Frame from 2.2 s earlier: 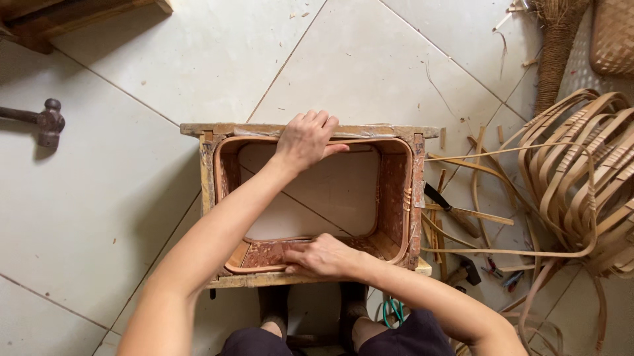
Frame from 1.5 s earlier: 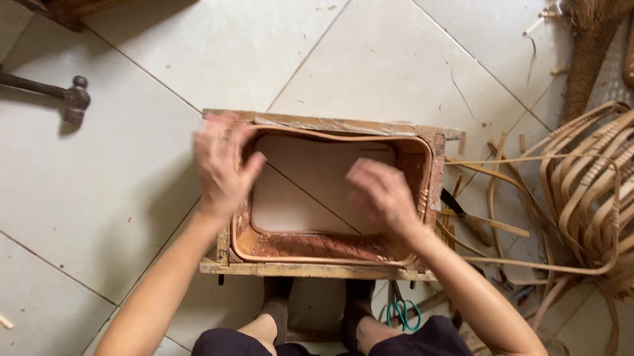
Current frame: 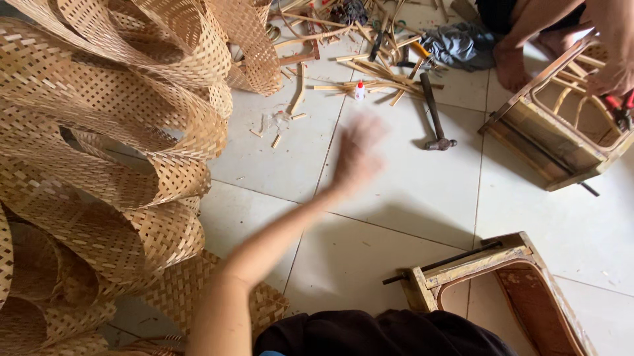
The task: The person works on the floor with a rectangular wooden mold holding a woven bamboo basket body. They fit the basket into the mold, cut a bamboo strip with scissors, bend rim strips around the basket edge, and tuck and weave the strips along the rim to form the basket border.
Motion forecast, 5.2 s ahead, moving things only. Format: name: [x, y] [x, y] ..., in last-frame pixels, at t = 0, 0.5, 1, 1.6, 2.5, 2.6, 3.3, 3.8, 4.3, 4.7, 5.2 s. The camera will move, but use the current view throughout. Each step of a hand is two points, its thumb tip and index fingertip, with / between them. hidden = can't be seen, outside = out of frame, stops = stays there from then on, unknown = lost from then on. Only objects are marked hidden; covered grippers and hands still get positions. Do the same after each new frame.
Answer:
woven bamboo band: [149, 44] [130, 26] [325, 176] outside outside outside outside outside outside outside outside
left hand: [375, 160]/[380, 134] [167, 8]/[179, 26] unknown

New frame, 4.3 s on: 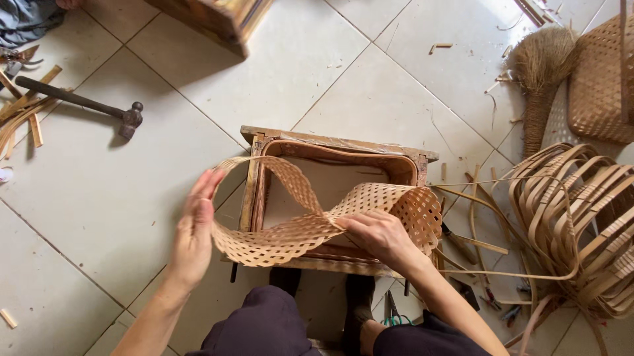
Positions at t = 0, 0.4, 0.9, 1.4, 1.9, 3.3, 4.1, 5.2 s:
woven bamboo band: [325, 220] [345, 211] [338, 207] [337, 204] [339, 202] [335, 204] [338, 205] [330, 219]
left hand: [204, 202]/[220, 175] [266, 202]/[269, 172] [267, 192]/[259, 182] [303, 204]/[278, 172] [319, 203]/[321, 196] [279, 162]/[269, 122] [306, 211]/[309, 189] [326, 255]/[335, 247]
right hand: [352, 228]/[341, 216] [367, 224]/[360, 210] [342, 212]/[340, 211] [333, 205]/[332, 205] [345, 213]/[344, 196] [349, 186]/[351, 167] [355, 190]/[354, 172] [395, 295]/[389, 260]

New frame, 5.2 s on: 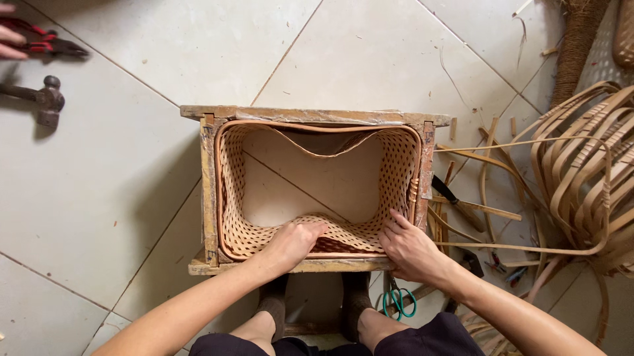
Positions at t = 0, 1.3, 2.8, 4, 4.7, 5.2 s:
woven bamboo band: [317, 193] [320, 195] [317, 195] [310, 205] [312, 200] [314, 200]
left hand: [315, 234]/[325, 224] [340, 138]/[330, 113] [324, 117]/[328, 110] [314, 120]/[318, 121] [311, 286]/[320, 239] [306, 282]/[317, 256]
right hand: [393, 271]/[386, 233] [313, 157]/[316, 157] [338, 133]/[341, 126] [294, 131]/[279, 145] [309, 235]/[298, 229] [305, 246]/[297, 234]

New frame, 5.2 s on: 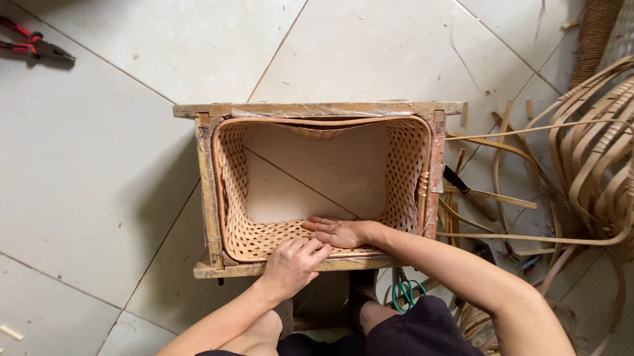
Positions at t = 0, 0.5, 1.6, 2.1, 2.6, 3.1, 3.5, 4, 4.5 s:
woven bamboo band: [320, 190] [306, 195] [319, 181] stops
rectangular bamboo rim hoop: [540, 183] [538, 190] [517, 99] [593, 65] [417, 79] [349, 165] [345, 179] [331, 171] [326, 170]
left hand: [315, 274]/[324, 248] [315, 281]/[319, 246] [366, 220]/[371, 190] [395, 219]/[398, 164] [370, 195]/[394, 181] [341, 216]/[351, 211] [332, 222]/[343, 221] [317, 215]/[322, 210] [302, 154]/[304, 138]
right hand: [313, 237]/[304, 224] [455, 199]/[460, 188] [416, 208]/[391, 185] [625, 176]/[593, 157] outside/[604, 86] [413, 107]/[409, 95] [373, 121]/[378, 117] [402, 135]/[412, 128] [417, 139]/[407, 125]

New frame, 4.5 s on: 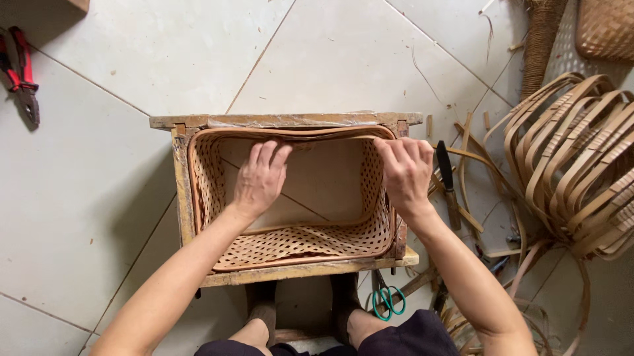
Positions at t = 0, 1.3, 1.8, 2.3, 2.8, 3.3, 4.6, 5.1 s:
left hand: [280, 169]/[282, 154] [281, 161]/[285, 169] [279, 165]/[274, 174] [244, 232]/[243, 220] [262, 236]/[279, 233] [280, 233]/[294, 231] [292, 131]/[291, 120] [286, 275]/[283, 260]
right hand: [386, 153]/[376, 140] [370, 193]/[358, 165] [304, 229]/[307, 227] [300, 218]/[298, 208] [306, 226]/[307, 224] [312, 236]/[308, 234] [316, 130]/[318, 119] [303, 272]/[299, 259]

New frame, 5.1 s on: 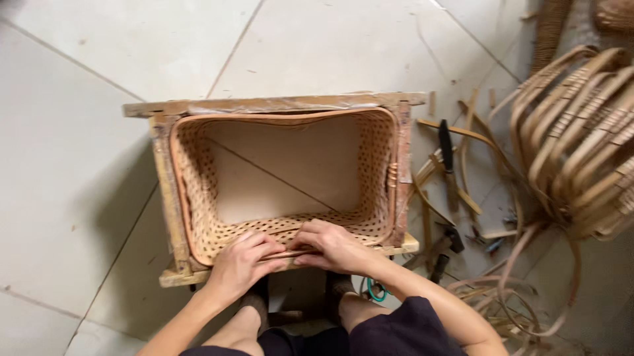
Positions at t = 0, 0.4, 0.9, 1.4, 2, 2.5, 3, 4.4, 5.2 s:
rectangular bamboo rim hoop: hidden outside outside outside outside [357, 164] [324, 160] [298, 147] [302, 156]
left hand: [282, 264]/[279, 249] [282, 259]/[281, 249] [268, 277]/[274, 252] [263, 262]/[267, 239] [320, 239]/[324, 207] [244, 194]/[238, 168] [240, 231]/[240, 220] [246, 249]/[230, 221] [242, 254]/[234, 228]
right hand: [299, 261]/[295, 248] [297, 259]/[294, 248] [303, 261]/[301, 252] [581, 238]/[597, 242] [495, 217]/[496, 227] [325, 236]/[287, 219] [291, 229]/[261, 214] [271, 229]/[255, 219] [344, 161]/[338, 147]

